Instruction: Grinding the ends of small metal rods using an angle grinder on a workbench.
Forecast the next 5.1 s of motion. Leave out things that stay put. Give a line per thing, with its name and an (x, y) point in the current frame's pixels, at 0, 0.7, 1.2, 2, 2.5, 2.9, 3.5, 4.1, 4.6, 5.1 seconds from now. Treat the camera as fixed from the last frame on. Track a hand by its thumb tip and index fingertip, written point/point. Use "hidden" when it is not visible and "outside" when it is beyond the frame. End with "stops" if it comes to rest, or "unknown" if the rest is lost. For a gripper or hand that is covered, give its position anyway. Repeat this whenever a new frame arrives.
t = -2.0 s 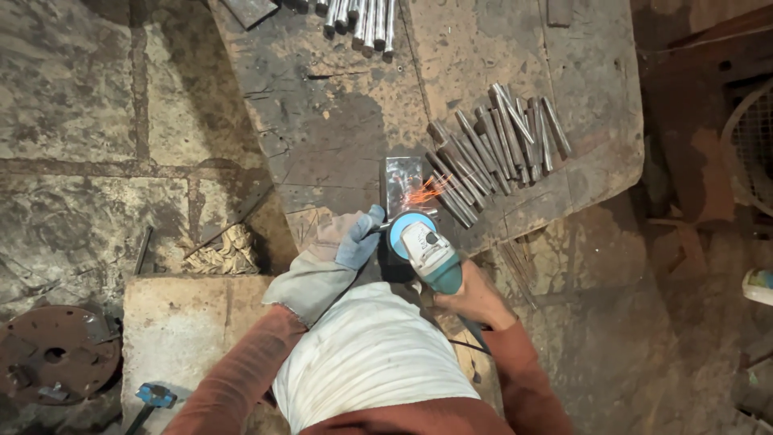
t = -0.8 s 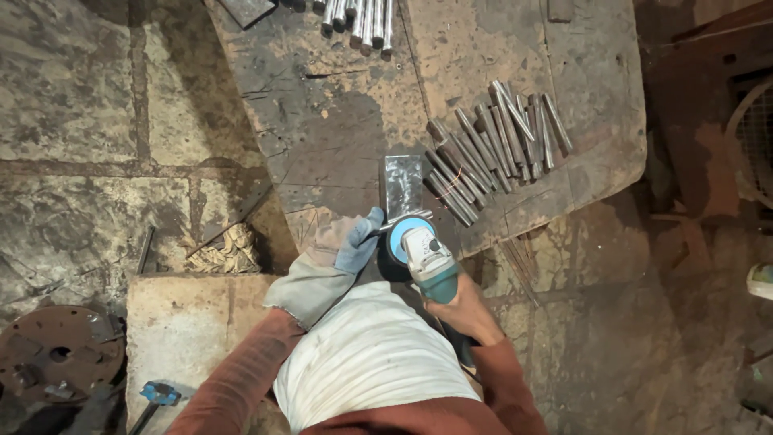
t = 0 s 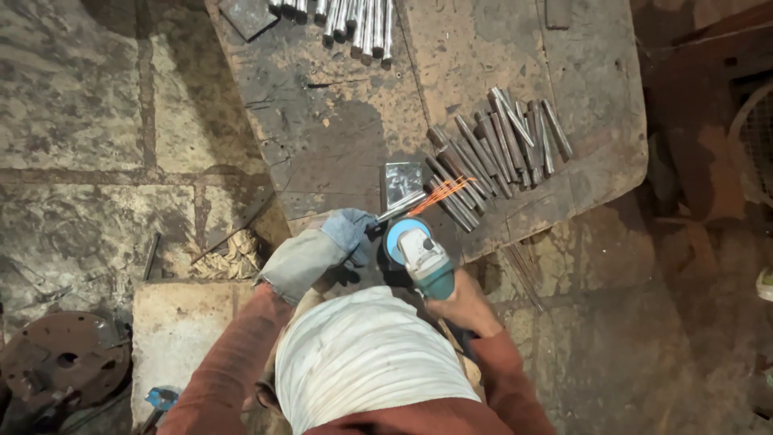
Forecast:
teal angle grinder with blue disc: (429, 266) (436, 271) (429, 262) (438, 275) (428, 263) (427, 265) (436, 273) (427, 270) (436, 280) (435, 270)
small shiny metal rod: (399, 208) (392, 230) (389, 222) (392, 225) (387, 226) (388, 216) (386, 231) stops
left hand: (369, 224)/(374, 227) (373, 243)/(373, 238) (368, 235)/(373, 239) (377, 234)/(370, 237) (375, 237)/(376, 233) (368, 226)/(374, 225) (374, 234)/(375, 232) (366, 232)/(369, 232) (375, 236)/(376, 228) (375, 240)/(371, 234)

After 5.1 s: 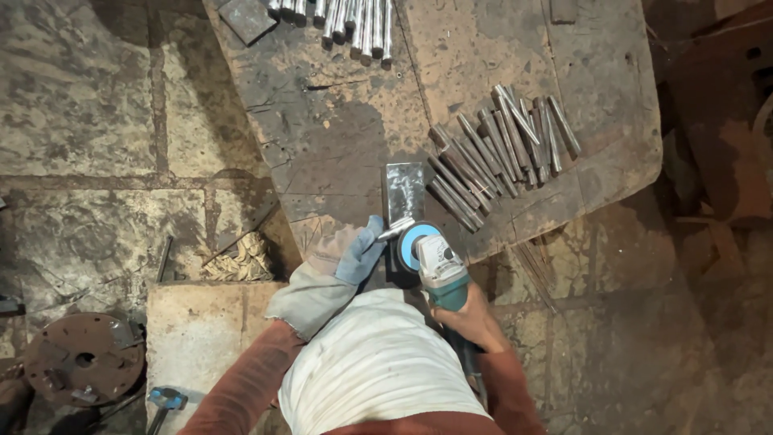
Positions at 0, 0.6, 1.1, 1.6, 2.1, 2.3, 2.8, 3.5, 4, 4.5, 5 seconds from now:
teal angle grinder with blue disc: (443, 272) (441, 278) (440, 268) (438, 257) (443, 275) (438, 269) (438, 260) (448, 257) (454, 259) (458, 258) (461, 256)
small shiny metal rod: (391, 232) (386, 225) (385, 229) (386, 218) (387, 233) (385, 234) (384, 231) (357, 208) (320, 211) (380, 219) (389, 231)
left hand: (381, 241)/(378, 235) (380, 236)/(376, 235) (379, 237)/(376, 231) (376, 224)/(377, 221) (380, 240)/(375, 241) (379, 241)/(376, 242) (367, 236)/(373, 245) (370, 226)/(369, 227) (320, 216)/(307, 209) (355, 221)/(356, 231) (366, 227)/(366, 254)
right hand: (433, 309)/(438, 282) (434, 317)/(438, 288) (431, 303)/(433, 280) (428, 293)/(436, 268) (434, 313)/(440, 285) (431, 308)/(437, 278) (430, 298)/(435, 273) (435, 292)/(442, 268) (440, 295)/(448, 270) (444, 295)/(448, 278) (450, 292)/(458, 266)

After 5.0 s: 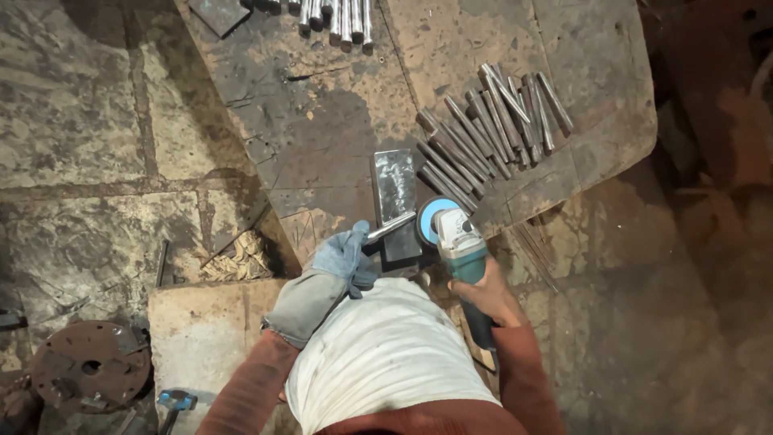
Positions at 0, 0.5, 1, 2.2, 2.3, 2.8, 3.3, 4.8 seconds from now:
teal angle grinder with blue disc: (461, 248) (464, 242) (452, 243) (448, 236) (438, 242) (435, 245) (466, 227) (446, 230)
small shiny metal rod: (388, 227) (386, 236) (383, 242) (388, 241) (383, 244) (383, 249) (386, 236) (381, 237)
left hand: (364, 225)/(366, 252) (370, 245)/(368, 245) (378, 247)/(372, 248) (380, 250)/(378, 246) (379, 250)/(377, 250) (373, 249)/(375, 243) (369, 240)/(364, 248) (366, 241)/(364, 247)
right hand: (452, 284)/(460, 258) (454, 280)/(462, 256) (448, 280)/(455, 252) (443, 275)/(453, 254) (440, 280)/(446, 261) (437, 282)/(445, 258) (455, 265)/(464, 242) (440, 270)/(446, 253)

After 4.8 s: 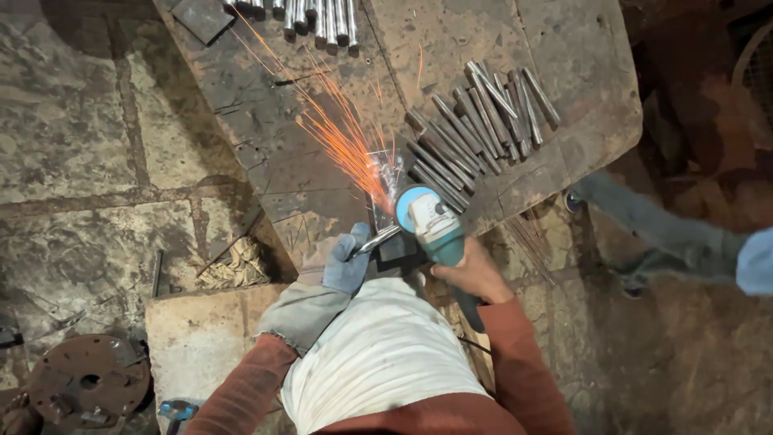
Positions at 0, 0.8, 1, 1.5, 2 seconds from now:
teal angle grinder with blue disc: (440, 231) (432, 241) (457, 228) (462, 247) (454, 235)
right hand: (434, 271)/(440, 254) (431, 280)/(439, 250) (452, 269)/(456, 249) (452, 286)/(457, 262) (447, 273)/(453, 247)

